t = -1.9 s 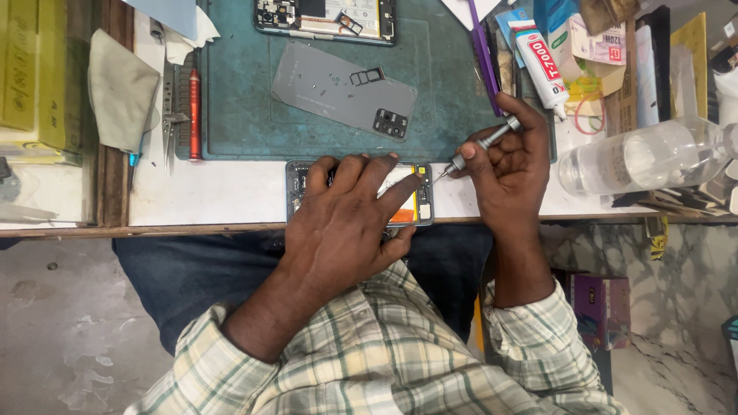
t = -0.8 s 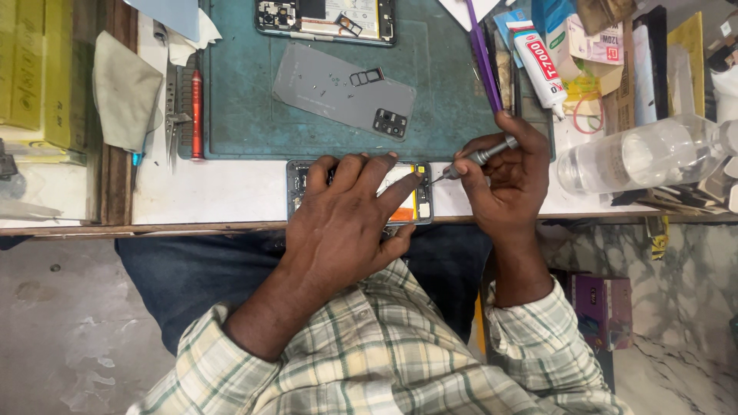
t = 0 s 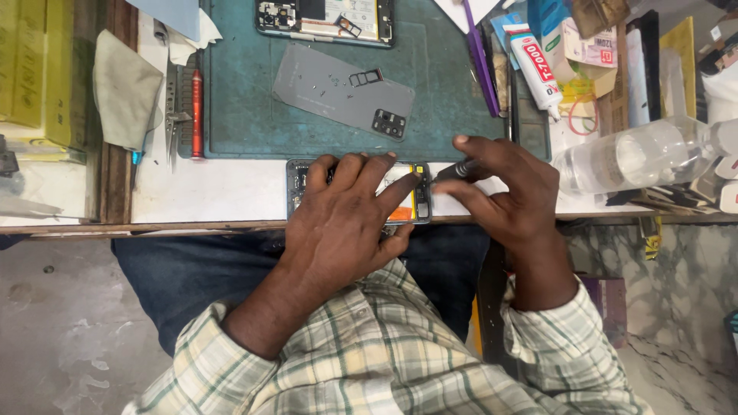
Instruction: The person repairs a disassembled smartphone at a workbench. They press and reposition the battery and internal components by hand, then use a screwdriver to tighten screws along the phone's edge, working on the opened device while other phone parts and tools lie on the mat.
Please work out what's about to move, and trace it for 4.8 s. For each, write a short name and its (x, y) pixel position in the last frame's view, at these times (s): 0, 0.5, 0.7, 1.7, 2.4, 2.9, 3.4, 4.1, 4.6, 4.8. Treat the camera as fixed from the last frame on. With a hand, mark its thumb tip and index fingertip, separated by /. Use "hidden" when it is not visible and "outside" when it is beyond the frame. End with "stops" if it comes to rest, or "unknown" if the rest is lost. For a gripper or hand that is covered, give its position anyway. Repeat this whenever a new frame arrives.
silver precision screwdriver: (457, 172) (452, 172) (451, 171) (449, 170) (435, 51) (386, 35) (392, 38) (491, 162) (476, 164) (478, 166)
right hand: (442, 188)/(460, 137) (445, 180)/(464, 130) (445, 188)/(460, 139) (442, 191)/(462, 135) (409, 70)/(452, 11) (366, 50)/(392, 2) (372, 49)/(402, 4) (472, 162)/(514, 114) (455, 170)/(496, 119) (457, 170)/(498, 121)

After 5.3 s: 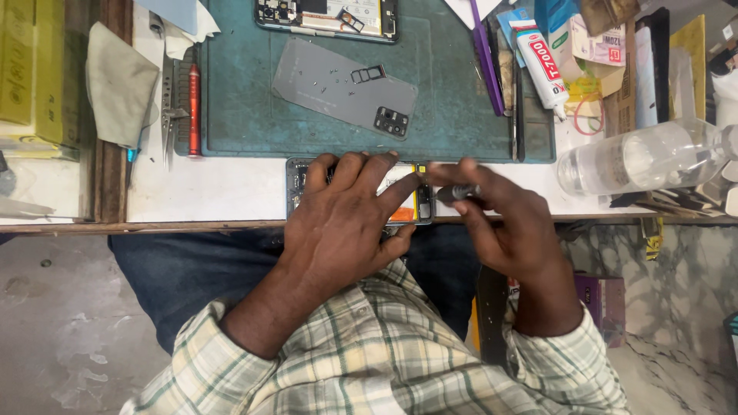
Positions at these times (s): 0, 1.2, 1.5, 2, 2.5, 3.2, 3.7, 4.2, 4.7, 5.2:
silver precision screwdriver: (454, 193) (453, 187) (462, 187) (453, 187) (463, 155) (378, 38) (481, 131) (476, 189) (472, 191) (470, 200)
right hand: (456, 203)/(467, 158) (447, 195)/(472, 144) (447, 194)/(475, 145) (447, 193)/(468, 151) (447, 169)/(483, 106) (360, 57)/outside (466, 137)/(522, 87) (462, 201)/(501, 142) (458, 203)/(495, 147) (453, 210)/(489, 163)

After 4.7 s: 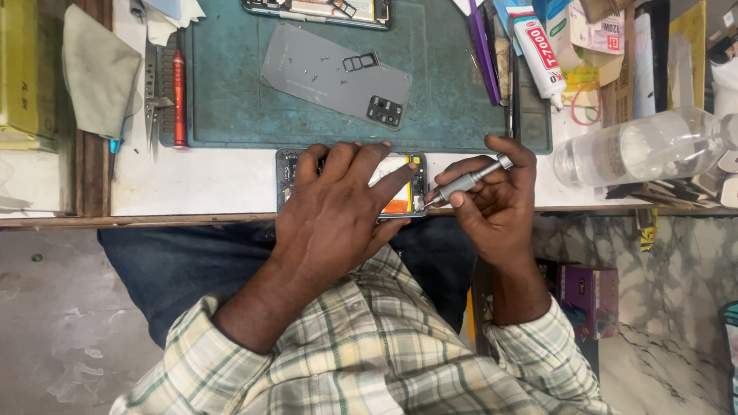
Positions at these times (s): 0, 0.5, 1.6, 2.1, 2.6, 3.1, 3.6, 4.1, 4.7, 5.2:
silver precision screwdriver: (467, 182) (465, 191) (445, 204) (446, 200) (443, 205) (441, 209) (441, 210) (447, 202) stops
right hand: (453, 195)/(491, 137) (448, 202)/(485, 154) (431, 212)/(451, 180) (450, 210)/(449, 171) (432, 219)/(456, 174) (430, 218)/(449, 180) (434, 226)/(448, 188) (431, 221)/(452, 175) (433, 219)/(447, 172) (433, 218)/(454, 172)

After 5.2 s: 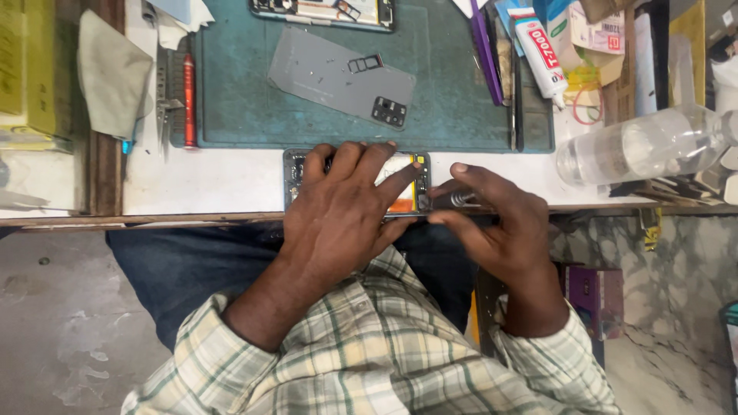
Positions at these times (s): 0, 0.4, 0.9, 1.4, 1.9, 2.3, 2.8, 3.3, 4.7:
silver precision screwdriver: (451, 201) (451, 203) (490, 117) (389, 15) (409, 23) (493, 154) (479, 181) (474, 183) (473, 179)
right hand: (437, 218)/(457, 171) (439, 213)/(459, 168) (463, 126)/(528, 70) (368, 29)/outside (385, 37)/outside (476, 165)/(525, 106) (465, 192)/(500, 138) (459, 194)/(494, 141) (458, 186)/(496, 136)

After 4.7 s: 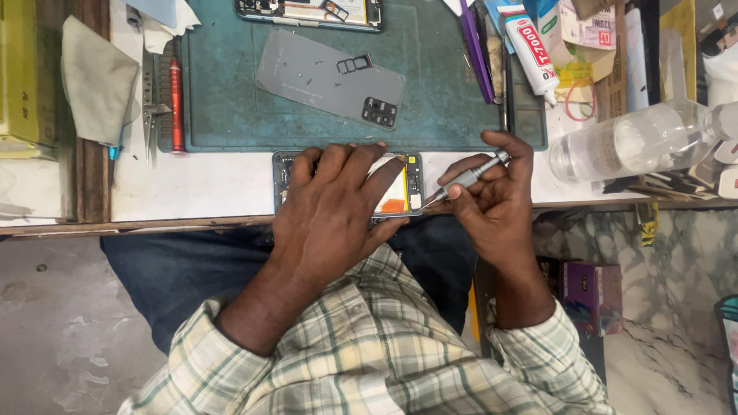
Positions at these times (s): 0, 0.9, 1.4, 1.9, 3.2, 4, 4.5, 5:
silver precision screwdriver: (467, 179) (438, 207) (435, 211) (429, 213) (434, 206) (441, 34) (369, 15) (367, 19)
right hand: (452, 186)/(489, 135) (427, 228)/(450, 193) (427, 225)/(445, 185) (422, 241)/(434, 208) (431, 226)/(448, 183) (411, 58)/outside (350, 29)/outside (349, 29)/outside

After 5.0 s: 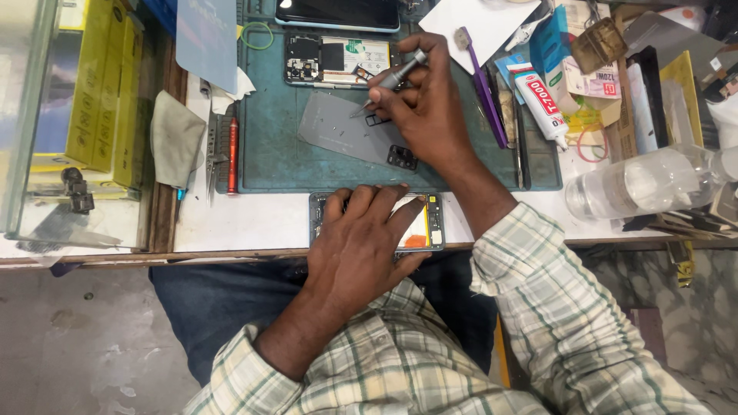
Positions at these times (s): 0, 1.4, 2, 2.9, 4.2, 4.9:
silver precision screwdriver: (393, 81) (467, 187) (494, 179) (490, 172) stops
left hand: (422, 259)/(416, 202) (407, 226)/(406, 215) (408, 230)/(406, 220) (412, 230)/(408, 220) stops
right hand: (378, 89)/(406, 46) (446, 199)/(481, 156) (470, 181)/(519, 147) (470, 167)/(506, 133) stops

